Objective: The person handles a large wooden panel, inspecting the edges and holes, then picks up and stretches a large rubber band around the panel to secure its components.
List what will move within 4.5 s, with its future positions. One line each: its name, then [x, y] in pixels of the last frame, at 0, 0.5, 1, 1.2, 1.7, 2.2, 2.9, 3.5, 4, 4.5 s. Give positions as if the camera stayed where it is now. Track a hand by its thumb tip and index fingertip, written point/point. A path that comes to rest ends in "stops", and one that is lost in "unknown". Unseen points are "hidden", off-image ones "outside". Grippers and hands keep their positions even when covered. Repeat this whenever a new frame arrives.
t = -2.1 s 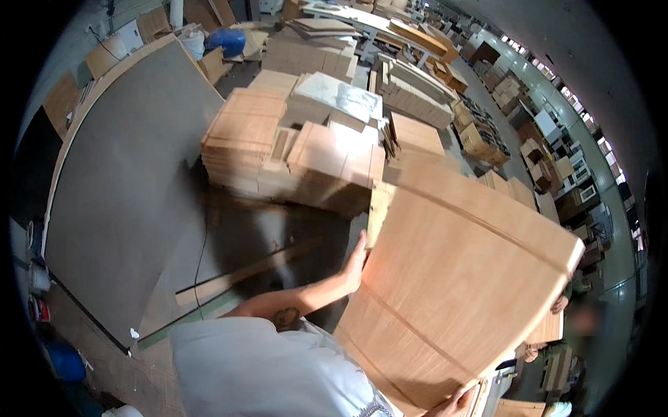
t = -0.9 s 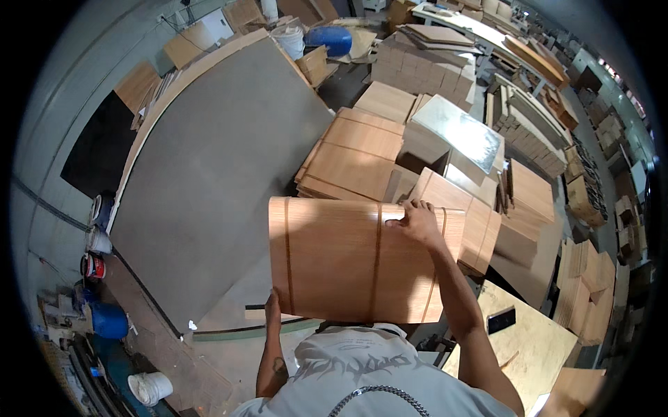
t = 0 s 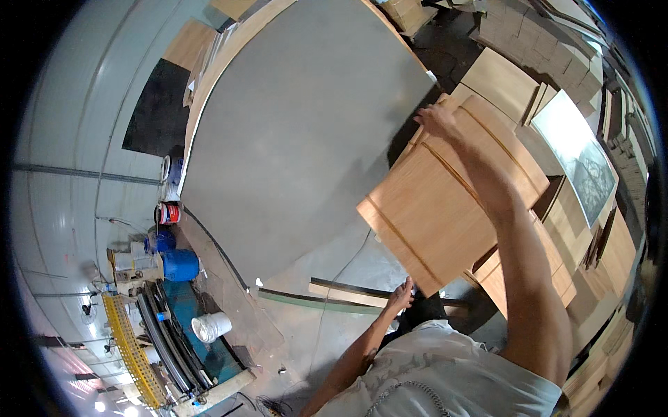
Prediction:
wooden panel strapped with rubber bands: [444, 203] [444, 182] stops
left hand: [406, 279]/[407, 286] [357, 333]/[362, 337] [382, 381]/[393, 380] [391, 388]/[401, 385] outside outside outside outside outside outside
right hand: [421, 128]/[423, 127] [418, 299]/[421, 297] [398, 236]/[404, 237] [369, 249]/[372, 247] [322, 392]/[325, 388] [313, 378]/[318, 378] outside outside outside outside

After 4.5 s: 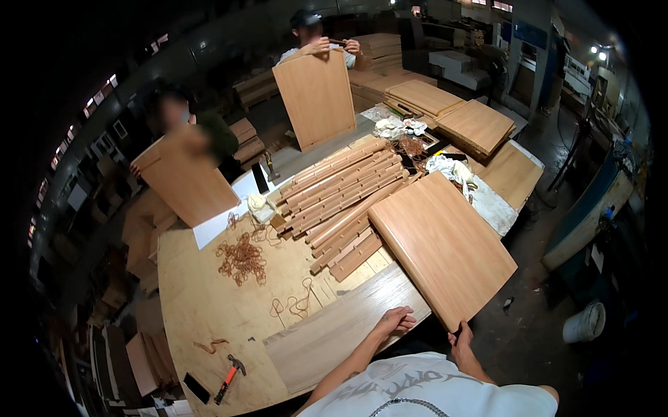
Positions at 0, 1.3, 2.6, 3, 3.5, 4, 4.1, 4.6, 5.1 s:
wooden panel with rounded edge and holes: [443, 246] [449, 239] [358, 205] [308, 268] [294, 297] [296, 295] [301, 286] [322, 269] [333, 255]
left hand: [407, 309]/[412, 312] [419, 259]/[421, 257] [281, 302]/[282, 291] [212, 346]/[226, 334] [173, 338]/[174, 318] [193, 334]/[175, 312] [192, 334]/[173, 310] [205, 356]/[177, 330] [200, 355]/[175, 337]
right hand: [465, 319]/[459, 324] [473, 309]/[457, 309] [453, 220]/[435, 204] [426, 239]/[409, 223] [427, 194]/[402, 186] [448, 191]/[423, 183] [447, 183]/[426, 172] [433, 161]/[414, 155] [438, 159]/[408, 165]

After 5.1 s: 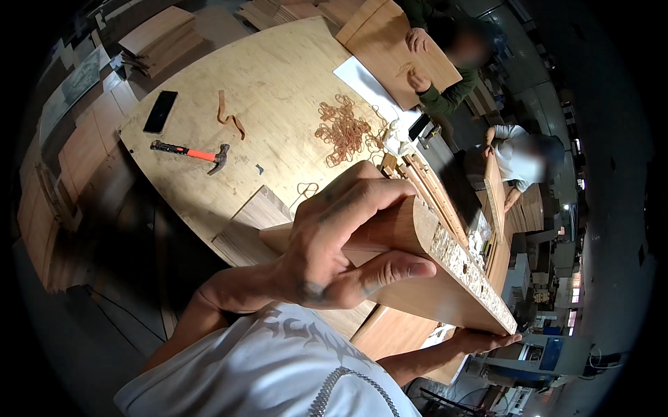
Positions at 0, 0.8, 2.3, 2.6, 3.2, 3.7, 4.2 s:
wooden panel with rounded edge and holes: [428, 276] [416, 297] [406, 299] [408, 288] [419, 287] [418, 291] [444, 301]
left hand: [428, 275]/[414, 193] [399, 297]/[382, 211] [379, 292]/[367, 212] [396, 302]/[381, 206] [372, 282]/[379, 221] [406, 304]/[390, 200] [350, 234]/[351, 168]
right hand: [512, 344]/[502, 320] [510, 352]/[498, 326] [506, 356]/[496, 329] [507, 353]/[500, 326] [515, 349]/[512, 324] [502, 353]/[495, 327] [498, 342]/[488, 316]

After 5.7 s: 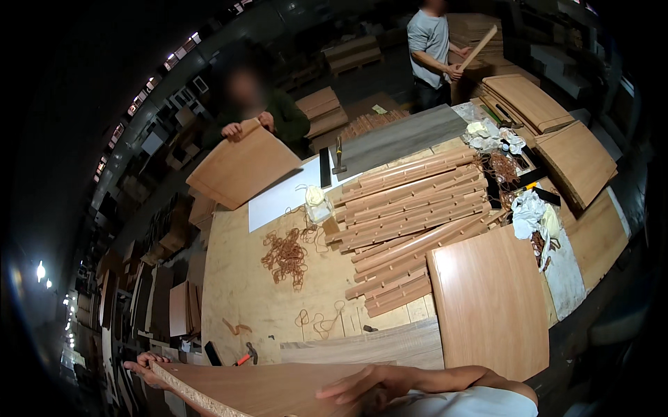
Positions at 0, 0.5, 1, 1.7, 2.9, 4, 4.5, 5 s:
wooden panel with rounded edge and holes: [277, 388] [291, 412] outside outside [285, 407] [283, 398] stops
few loose rubber bands: [325, 323] [325, 323] [325, 323] [323, 322] [299, 305] [451, 281] [537, 272] hidden
left hand: [126, 365]/[149, 359] [121, 372]/[148, 363] [121, 380]/[149, 370] [126, 385]/[151, 374] [126, 374]/[154, 367] [119, 354]/[141, 353] [121, 341]/[136, 339] [119, 344]/[138, 347]
right hand: [368, 413]/[338, 402] [352, 352]/[343, 352] [361, 314]/[362, 315] [332, 323]/[330, 320] [307, 293]/[306, 294] [462, 271]/[461, 269] [553, 243]/[549, 237] [543, 254]/[543, 239]

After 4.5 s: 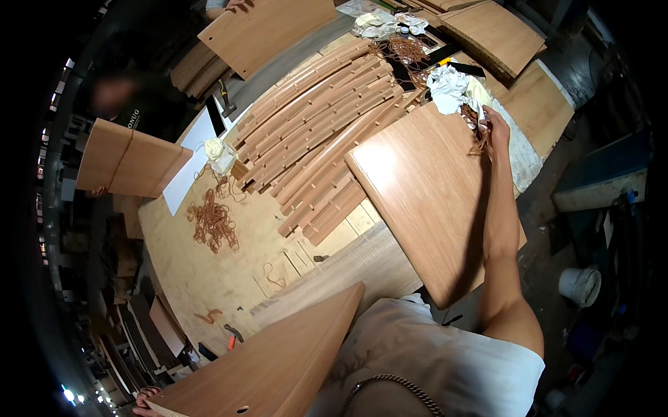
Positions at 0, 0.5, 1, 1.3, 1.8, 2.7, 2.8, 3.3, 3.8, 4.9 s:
wooden panel with rounded edge and holes: [277, 363] [277, 368] [287, 367] [286, 368] [286, 368] [288, 371] [283, 369] [290, 370] [293, 376] [291, 368]
tangled bunch of rubber bands: [472, 120] [469, 116] [479, 114] [478, 97] [361, 196] [322, 248] stops
large brown rubber band loops: hidden hidden hidden hidden hidden [462, 177] [471, 178] [418, 150] [391, 193] [288, 252]
left hand: [132, 401]/[139, 389] [132, 405]/[145, 395] [139, 409]/[153, 401] [142, 413]/[154, 404] [139, 408]/[149, 395] [140, 410]/[151, 399] [140, 410]/[149, 398] [143, 411]/[153, 400] [142, 411]/[151, 400] [144, 410]/[163, 403]
right hand: [488, 114]/[481, 109] [480, 128]/[475, 113] [486, 108]/[487, 108] [492, 78]/[489, 73] [372, 195]/[359, 182] [475, 155]/[479, 144] [481, 148]/[484, 140] [426, 139]/[427, 137] [388, 189]/[389, 188] [286, 243]/[289, 241]

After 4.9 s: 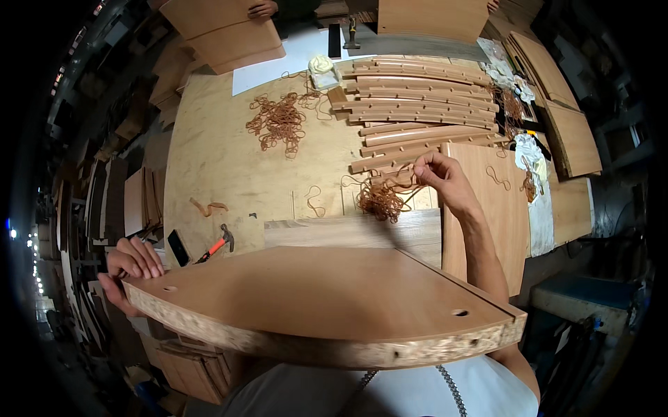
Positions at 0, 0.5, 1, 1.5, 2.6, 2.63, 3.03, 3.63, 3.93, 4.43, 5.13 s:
wooden panel with rounded edge and holes: [318, 297] [313, 347] stops
large brown rubber band loops: [409, 179] [358, 196] [382, 182] [352, 191] [366, 198] [366, 190] [476, 201] [389, 212] [390, 225] [391, 227] [474, 223]
left hand: [97, 278]/[138, 278] [326, 190]/[332, 176] [341, 202]/[355, 195] [292, 177]/[303, 171] [292, 186]/[307, 170] [288, 183]/[303, 167] [287, 183]/[296, 171] [321, 194]/[331, 157] [353, 224]/[372, 205] [371, 250]/[381, 240] [345, 210]/[345, 200]
right hand: [417, 170]/[416, 171] [378, 151]/[362, 128] [455, 168]/[447, 134] [453, 164]/[450, 138] [434, 176]/[429, 155] [456, 169]/[452, 147] [556, 214]/[560, 197] [459, 193]/[444, 171] [439, 200]/[419, 183] [448, 203]/[433, 178] [530, 200]/[531, 173]

